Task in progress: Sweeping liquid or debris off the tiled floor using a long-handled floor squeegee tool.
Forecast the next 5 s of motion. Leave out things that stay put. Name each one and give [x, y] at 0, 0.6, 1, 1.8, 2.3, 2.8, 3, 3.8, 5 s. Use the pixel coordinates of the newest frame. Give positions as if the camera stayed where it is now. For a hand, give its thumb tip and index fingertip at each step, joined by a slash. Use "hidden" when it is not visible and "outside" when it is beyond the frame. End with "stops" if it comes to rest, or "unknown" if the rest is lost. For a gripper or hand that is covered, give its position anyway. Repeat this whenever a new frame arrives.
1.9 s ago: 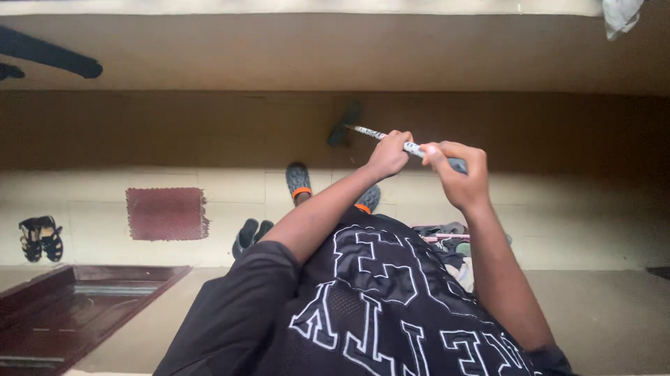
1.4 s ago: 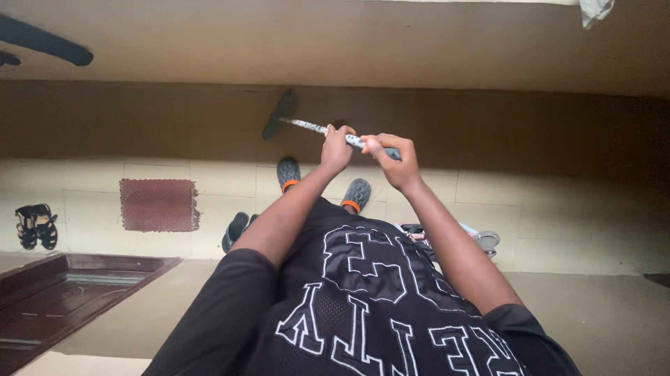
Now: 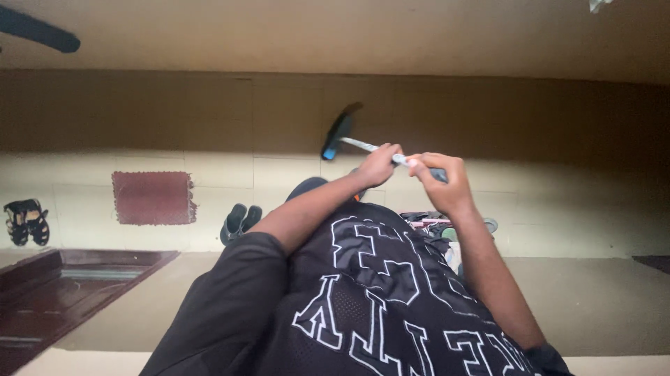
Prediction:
blue broom with patterned white handle: [372, 148] [307, 157] [299, 169] [369, 197] [395, 205] [406, 216] [397, 213] [444, 210] [411, 176]
left hand: [396, 161]/[399, 157] [342, 175]/[348, 167] [328, 180]/[332, 173] [390, 210]/[395, 205] [412, 215]/[413, 209] [418, 235]/[422, 226] [409, 225]/[413, 216] [443, 234]/[448, 220] [415, 193]/[422, 189]
right hand: [415, 165]/[412, 173] [362, 193]/[359, 201] [328, 195]/[329, 188] [424, 234]/[418, 234] [439, 245]/[429, 237] [459, 271]/[450, 266] [458, 256]/[448, 256] [482, 268]/[478, 270] [474, 226]/[467, 230]

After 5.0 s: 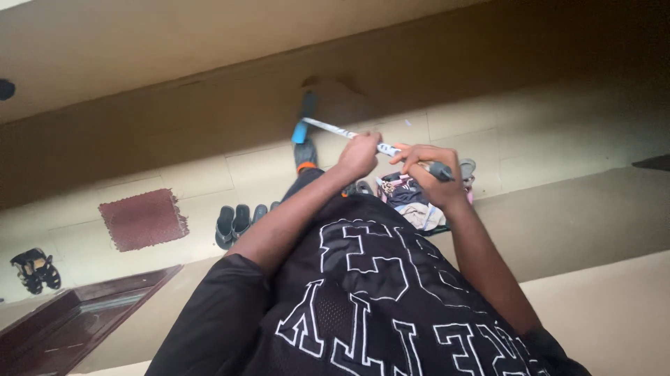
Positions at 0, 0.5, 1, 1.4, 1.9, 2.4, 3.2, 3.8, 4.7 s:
blue broom with patterned white handle: [352, 136] [348, 114] [323, 93] [272, 94] [316, 70] [259, 77] [371, 49] [413, 86] [372, 120]
left hand: [370, 153]/[376, 146] [377, 132]/[380, 128] [352, 121]/[360, 115] [319, 111]/[313, 113] [364, 92]/[358, 96] [303, 90]/[296, 89] [402, 78]/[398, 75] [422, 95]/[414, 96] [403, 138]/[395, 135]
right hand: [410, 167]/[405, 173] [399, 130]/[393, 136] [373, 119]/[367, 124] [307, 106]/[305, 114] [348, 67]/[342, 78] [303, 76]/[296, 78] [411, 47]/[404, 55] [432, 76]/[437, 84] [403, 123]/[402, 140]

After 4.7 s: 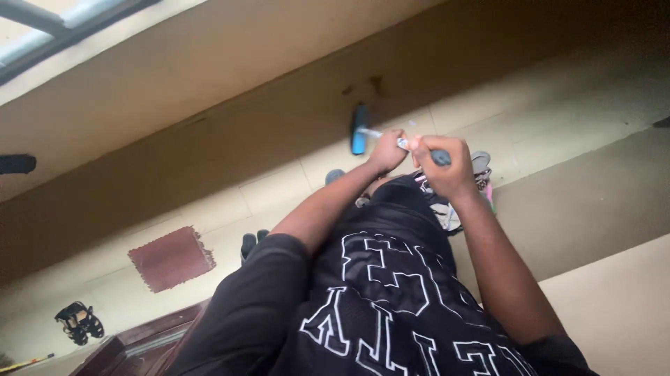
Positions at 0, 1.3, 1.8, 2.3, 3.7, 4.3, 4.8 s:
blue broom with patterned white handle: [379, 136] [464, 160] [479, 173] [493, 154] [530, 143] [527, 147] [506, 139]
left hand: [412, 145]/[404, 143] [461, 170]/[448, 170] [474, 170]/[455, 175] [487, 166]/[475, 163] [527, 178]/[514, 161] [520, 150]/[502, 151] [511, 150]/[496, 152]
right hand: [414, 141]/[415, 157] [510, 169]/[506, 168] [522, 204]/[518, 197] [544, 153]/[537, 158] [573, 196]/[575, 198] [573, 162]/[570, 165] [595, 176]/[584, 175]

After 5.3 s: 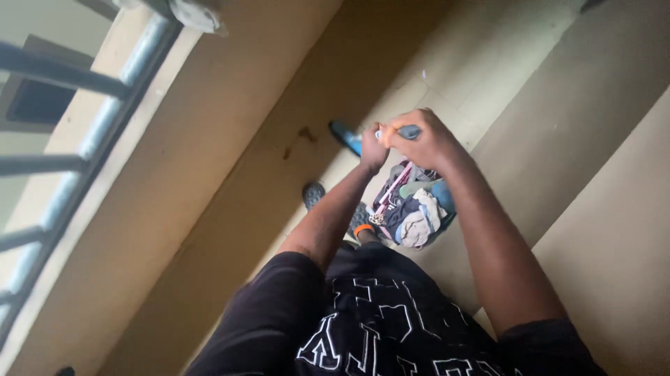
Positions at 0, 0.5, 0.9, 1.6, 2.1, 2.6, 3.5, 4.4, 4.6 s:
blue broom with patterned white handle: [377, 135] [326, 146] [338, 125] [304, 132] [328, 84] [298, 137] [306, 104] [306, 69] [282, 95]
left hand: [391, 125]/[389, 135] [368, 141]/[359, 146] [362, 128]/[358, 132] [346, 130]/[344, 137] [375, 96]/[365, 102] [327, 134]/[326, 131] [340, 89]/[329, 96] [353, 57]/[345, 73] [323, 87]/[318, 98]
right hand: [390, 137]/[389, 142] [363, 157]/[363, 159] [339, 118]/[340, 124] [340, 116]/[338, 126] [350, 90]/[347, 95] [333, 102]/[329, 108] [358, 53]/[349, 58] [343, 17]/[344, 31] [306, 40]/[307, 53]

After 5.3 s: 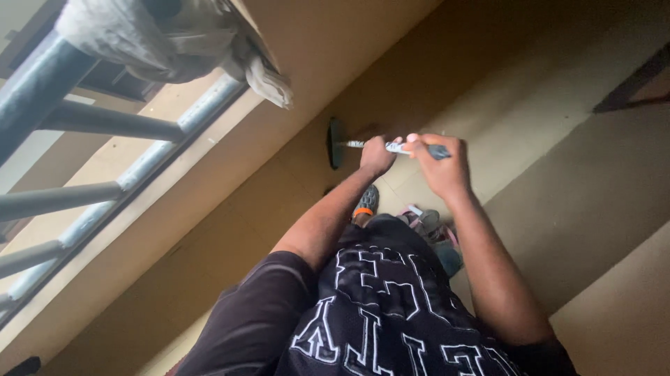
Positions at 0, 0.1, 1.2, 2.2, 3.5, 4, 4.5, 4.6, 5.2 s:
blue broom with patterned white handle: [363, 145] [377, 139] [451, 125] [481, 128] [482, 91] [509, 99] [520, 100] [535, 94] [484, 95]
left hand: [401, 139]/[387, 146] [413, 136]/[400, 145] [467, 132]/[461, 133] [496, 134]/[481, 144] [494, 107]/[482, 112] [508, 109]/[500, 109] [517, 114]/[508, 113] [529, 106]/[521, 105] [484, 110]/[479, 109]
right hand: [414, 139]/[409, 146] [435, 141]/[429, 150] [545, 105]/[535, 112] [566, 135]/[558, 131] [571, 85]/[563, 87] [631, 71]/[615, 79] [639, 77]/[625, 83] [658, 78]/[644, 83] [578, 91]/[574, 93]

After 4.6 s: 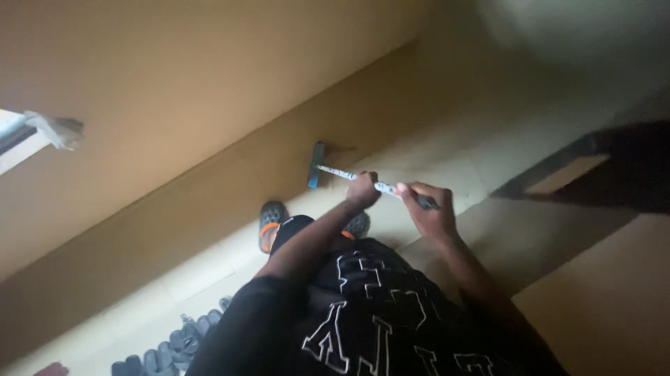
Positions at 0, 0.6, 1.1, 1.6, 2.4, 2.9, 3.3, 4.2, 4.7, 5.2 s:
blue broom with patterned white handle: [352, 176] [316, 168] [317, 131] [311, 122] [339, 100] [383, 99] [369, 125] [378, 196] [399, 199] [383, 224]
left hand: [376, 184]/[372, 181] [340, 179]/[338, 176] [352, 148]/[350, 143] [342, 117]/[328, 119] [362, 93]/[349, 97] [410, 90]/[402, 99] [391, 128]/[384, 122] [389, 164]/[383, 165] [409, 169]/[404, 170] [392, 193]/[386, 193]
right hand: [399, 189]/[396, 190] [357, 184]/[359, 185] [357, 136]/[355, 142] [358, 109]/[352, 112] [402, 71]/[394, 74] [445, 73]/[436, 72] [428, 111]/[422, 111] [445, 177]/[437, 182] [454, 178]/[441, 179] [449, 214]/[447, 214]

